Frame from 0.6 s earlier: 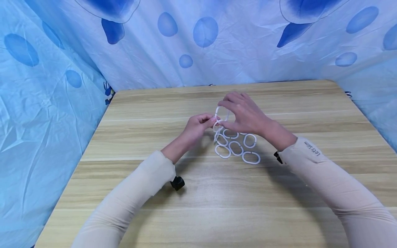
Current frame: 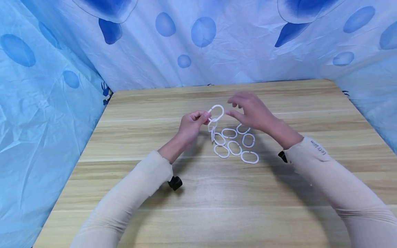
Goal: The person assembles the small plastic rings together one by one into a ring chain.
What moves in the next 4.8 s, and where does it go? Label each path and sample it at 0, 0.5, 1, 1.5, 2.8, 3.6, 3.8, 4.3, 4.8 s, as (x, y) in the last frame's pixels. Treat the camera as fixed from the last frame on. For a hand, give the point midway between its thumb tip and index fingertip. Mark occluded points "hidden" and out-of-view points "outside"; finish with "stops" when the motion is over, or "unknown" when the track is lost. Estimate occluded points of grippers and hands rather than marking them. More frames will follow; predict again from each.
white plastic ring: (216, 113) (215, 114) (215, 114) (216, 114) (217, 115) (219, 116) (220, 116) (220, 117) (221, 120)
white plastic ring: (243, 128) (243, 128) (243, 129) (243, 129) (243, 127) (239, 112) (238, 110) (233, 107) (224, 107)
right hand: (224, 109) (234, 117) (238, 131) (240, 134) (237, 128) (234, 113) (234, 110) (229, 108) (220, 106)

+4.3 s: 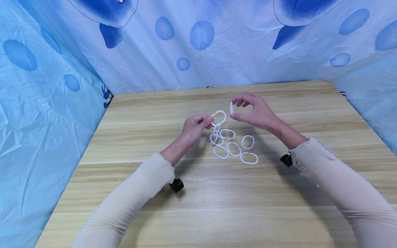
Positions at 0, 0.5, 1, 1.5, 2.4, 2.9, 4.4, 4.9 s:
white plastic ring: (218, 118) (219, 121) (221, 124) (220, 127) (217, 128) hidden hidden hidden
white plastic ring: (231, 108) (222, 108) (220, 112) (218, 117) (218, 119) (217, 124) (216, 118) (217, 117)
right hand: (228, 109) (219, 108) (216, 111) (214, 117) (214, 119) (212, 125) (236, 128) (240, 135)

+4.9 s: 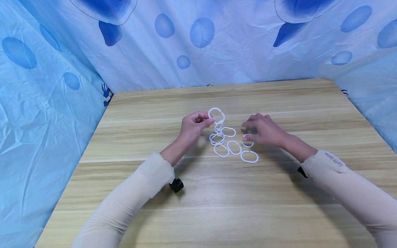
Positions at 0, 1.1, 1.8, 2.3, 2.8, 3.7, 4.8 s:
white plastic ring: (247, 140) (248, 140) (249, 141) (246, 130) (242, 125) (232, 117) (225, 110)
right hand: (240, 134) (243, 142) (243, 142) (243, 132) (239, 127) (229, 118) (223, 110)

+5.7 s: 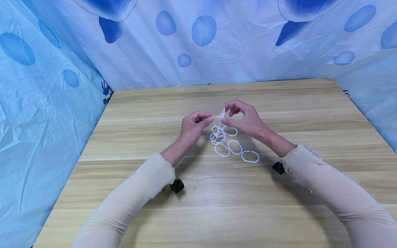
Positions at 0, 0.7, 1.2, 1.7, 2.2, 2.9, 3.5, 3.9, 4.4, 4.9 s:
left hand: (209, 117) (217, 123) (214, 118) (211, 116) stops
right hand: (220, 114) (219, 116) (225, 113) (233, 115) (240, 131) (248, 155) (247, 160) (246, 160) (246, 158) (248, 157)

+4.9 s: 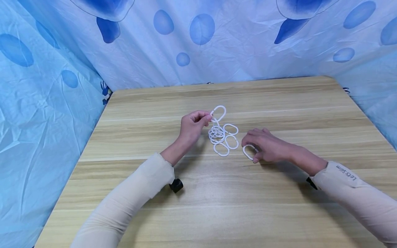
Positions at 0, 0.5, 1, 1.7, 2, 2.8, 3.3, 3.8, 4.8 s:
white plastic ring: (218, 114) (218, 114) (219, 114) (219, 115) (219, 115) (220, 117) (221, 117) (222, 120) (221, 122)
white plastic ring: (251, 152) (251, 151) (252, 151) (245, 136) (243, 132) (240, 114) (232, 107) (221, 109) (218, 114)
left hand: (208, 115) (208, 116) (209, 116) (209, 116) (209, 117) (210, 117) (211, 118) (213, 119) (214, 122)
right hand: (247, 156) (246, 155) (246, 152) (240, 136) (238, 132) (236, 113) (228, 107) (218, 107) (215, 113)

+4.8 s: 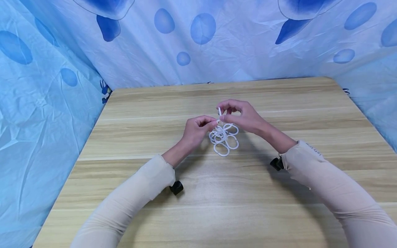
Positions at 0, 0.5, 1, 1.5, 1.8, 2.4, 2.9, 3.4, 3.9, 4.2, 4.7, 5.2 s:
left hand: (215, 122) (215, 123) (214, 121) (212, 117) (214, 119) (210, 116) stops
right hand: (216, 113) (217, 114) (216, 114) (212, 120) (212, 121) (229, 109) (230, 122) (228, 129) (229, 129) (230, 130) (231, 130) (233, 125)

